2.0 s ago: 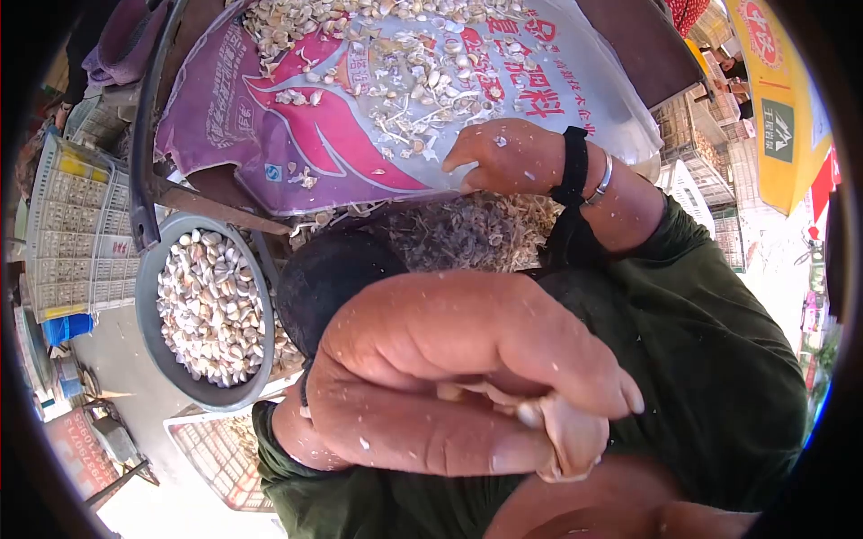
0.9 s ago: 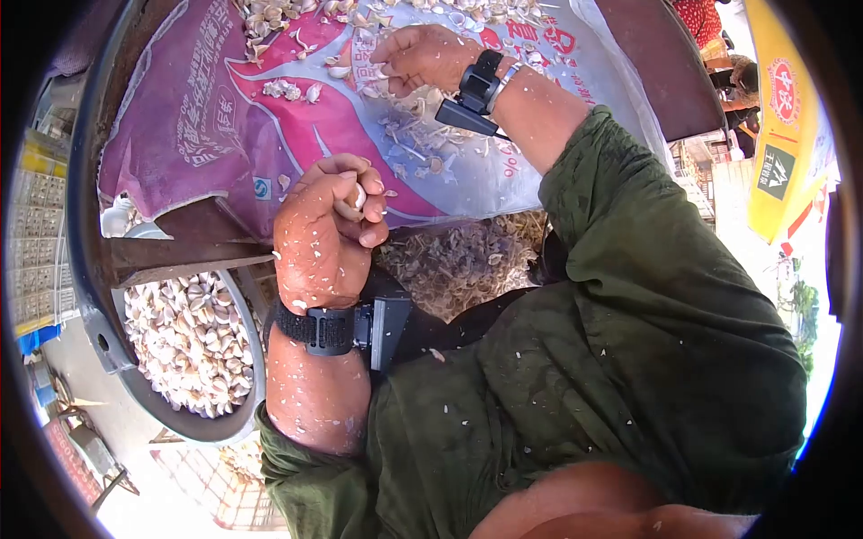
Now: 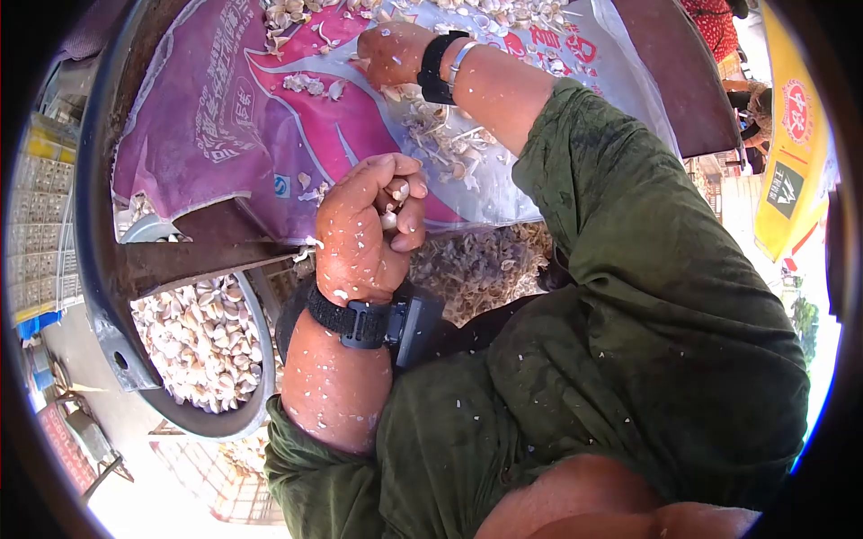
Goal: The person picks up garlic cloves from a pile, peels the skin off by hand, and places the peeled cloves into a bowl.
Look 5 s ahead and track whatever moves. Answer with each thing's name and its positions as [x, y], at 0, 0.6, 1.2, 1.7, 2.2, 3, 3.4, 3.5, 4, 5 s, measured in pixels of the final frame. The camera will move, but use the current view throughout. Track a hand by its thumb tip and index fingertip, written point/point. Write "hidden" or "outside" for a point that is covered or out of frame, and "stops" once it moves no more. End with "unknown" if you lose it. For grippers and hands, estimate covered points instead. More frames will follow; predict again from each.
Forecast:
handful of garlic cloves: [392, 202] [409, 207] [415, 207] [371, 200] [381, 205] [396, 205] [417, 209] [419, 211] [444, 214] [449, 212]
white garlic clove: hidden [624, 516] [432, 290] [358, 196] [374, 202] [389, 191] [411, 193] [416, 195] [440, 199] hidden
left hand: [383, 160]/[407, 168] [394, 164]/[419, 178] [399, 169]/[418, 180] [333, 163]/[386, 156] [367, 168]/[394, 166] [387, 162]/[411, 171] [386, 156]/[431, 171] [390, 160]/[434, 174] [442, 174]/[458, 183] [447, 166]/[467, 180]
right hand: [378, 71]/[363, 59] [654, 495]/[642, 504] [668, 520]/outside [384, 115]/[365, 101] [368, 81]/[357, 77] [397, 93]/[396, 87] [442, 126]/[423, 123] [463, 113]/[446, 109] [477, 113]/[470, 107] [480, 91]/[470, 84]

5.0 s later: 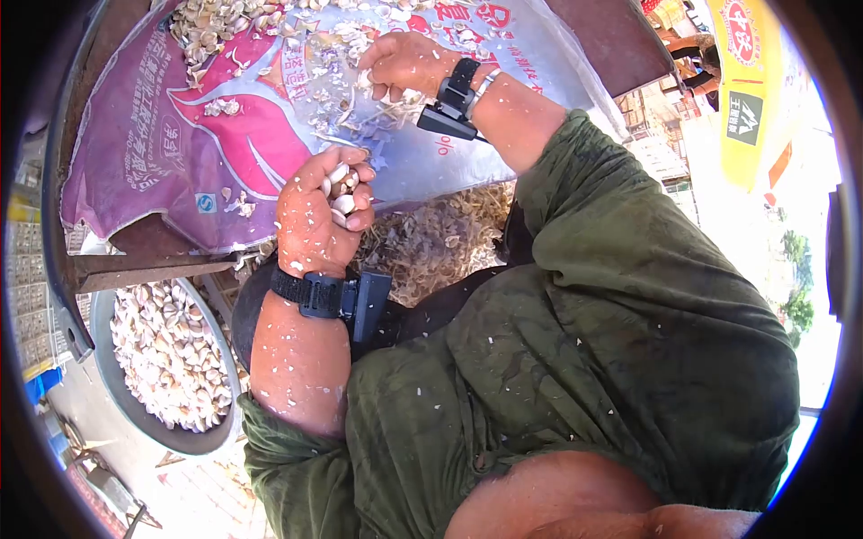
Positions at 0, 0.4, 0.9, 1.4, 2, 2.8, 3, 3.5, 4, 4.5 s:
handful of garlic cloves: [341, 191] [350, 198] [377, 196] [382, 173] [380, 189] [233, 385] hidden hidden hidden hidden
pale garlic clove: [364, 81] [616, 442] [440, 257] [375, 190] [378, 202] [244, 401] hidden hidden hidden hidden
plump white garlic clove: hidden hidden hidden hidden [396, 63] [411, 202] [418, 263] [439, 434] hidden hidden
left hand: [331, 150]/[353, 158] [342, 157]/[364, 165] [363, 143]/[398, 158] [369, 134]/[404, 151] [374, 144]/[399, 154] [194, 364]/[212, 349] [131, 417]/[122, 397] [314, 375]/[398, 349] [148, 393]/[155, 357] [300, 156]/[336, 150]
right hand: [372, 75]/[364, 71] [654, 365]/[622, 405] [758, 368]/[728, 395] [410, 31]/[403, 29] [411, 60]/[396, 57] outside outside [472, 432]/[432, 437] [441, 80]/[430, 78] [417, 75]/[407, 69]

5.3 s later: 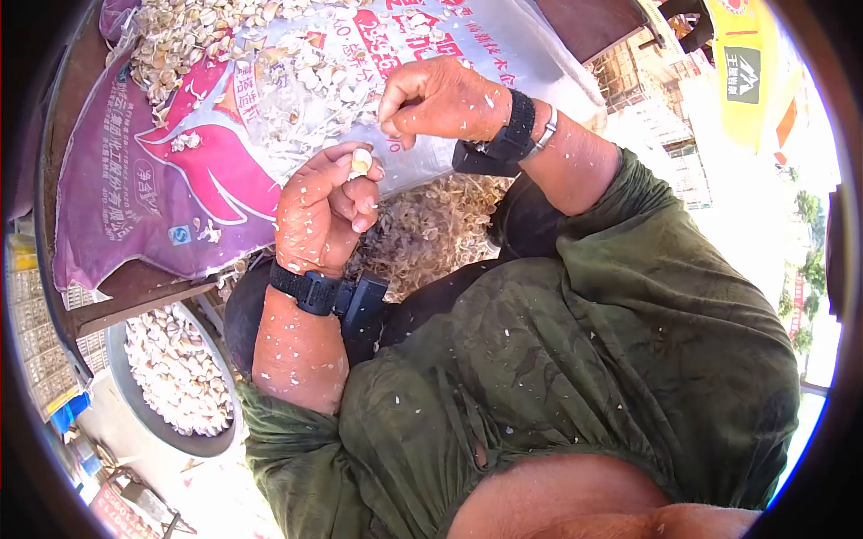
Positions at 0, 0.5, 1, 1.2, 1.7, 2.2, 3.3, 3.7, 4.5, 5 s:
handful of garlic cloves: [360, 163] [337, 171] [348, 181] [353, 184] [345, 202] [339, 186] [324, 181] [320, 190] [316, 179] [316, 180]
garlic clove with dry stem: hidden hidden [372, 87] [360, 141] [354, 168] [361, 162] hidden hidden hidden hidden
left hand: [344, 158]/[365, 147] [324, 160]/[344, 161] [344, 156]/[360, 161] [343, 153]/[364, 161] [348, 184]/[359, 178] [327, 167]/[347, 158] [314, 153]/[335, 160] [311, 154]/[333, 154] [294, 146]/[320, 148] [309, 155]/[323, 147]
right hand: [395, 126]/[389, 123] [370, 88]/[357, 87] [371, 87]/[364, 86] [362, 135]/[352, 134] [357, 158]/[346, 157] [362, 163]/[359, 168] [358, 101]/[343, 96] [343, 90]/[333, 88] [326, 91]/[317, 88] [340, 82]/[328, 73]

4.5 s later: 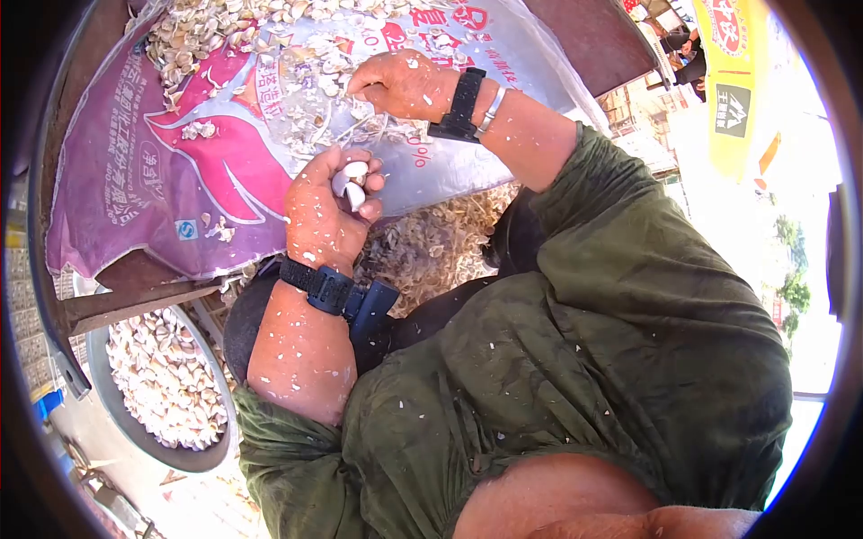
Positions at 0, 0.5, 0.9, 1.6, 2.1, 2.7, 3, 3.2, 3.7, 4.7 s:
handful of garlic cloves: [351, 185] [357, 185] [359, 198] [347, 187] [365, 209] [428, 323] [431, 332] [416, 336] outside hidden
large white garlic clove: hidden hidden hidden hidden [356, 165] [415, 272] [419, 284] [409, 291] outside hidden
left hand: [332, 148]/[357, 154] [353, 158]/[366, 153] [344, 153]/[369, 161] [338, 148]/[357, 156] [371, 172]/[375, 164] [443, 283]/[445, 272] [442, 296]/[445, 286] [423, 302]/[421, 283] outside outside
right hand: [361, 97]/[351, 93] [372, 91]/[358, 80] [382, 106]/[367, 111] [341, 58]/[338, 54] [369, 153]/[352, 149] [422, 265]/[407, 261] [427, 259]/[412, 251] [425, 278]/[417, 270] [429, 285]/[408, 262] [427, 287]/[415, 272]

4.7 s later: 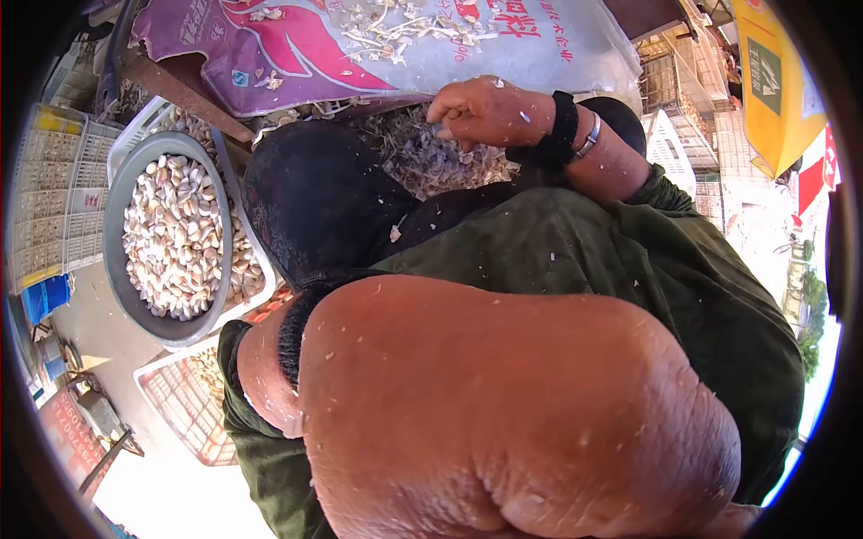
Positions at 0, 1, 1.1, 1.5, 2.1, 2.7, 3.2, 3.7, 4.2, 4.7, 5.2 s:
left hand: [658, 515]/[698, 492] [125, 258]/[126, 249] [128, 261]/[130, 253] [210, 107]/[235, 102] [380, 26]/[392, 32] [378, 17]/[390, 25] [360, 21]/[387, 29] [375, 23]/[390, 33] [381, 23]/[392, 31] [364, 19]/[389, 27] [360, 14]/[378, 22]
right hand: [447, 134]/[438, 124] outside [479, 0]/outside [400, 19]/[394, 15] [453, 102]/[435, 92] outside outside [420, 3]/outside [418, 8]/[410, 5] outside [369, 15]/outside

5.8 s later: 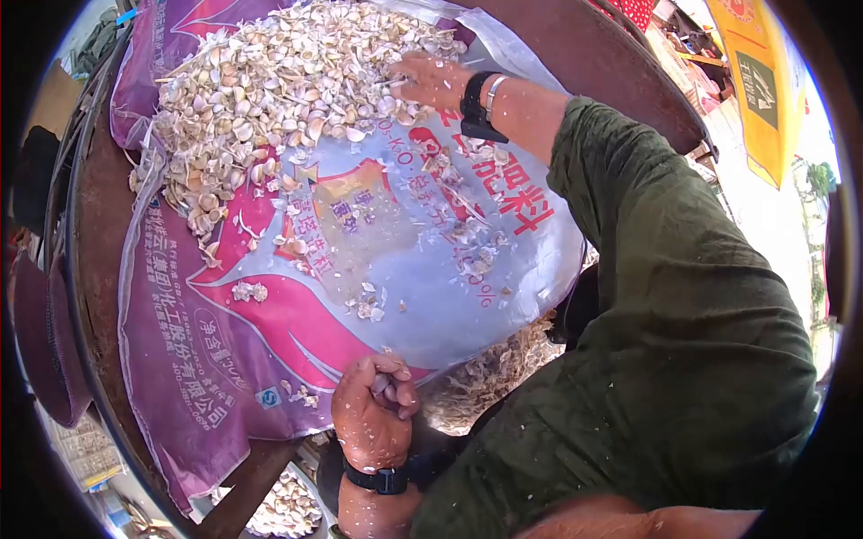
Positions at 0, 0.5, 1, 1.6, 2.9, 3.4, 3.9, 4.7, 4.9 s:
handful of purplish garlic cloves: [384, 388] [397, 385] [411, 381] [409, 367] [408, 368] [398, 374] [375, 382] [349, 395] [356, 397]

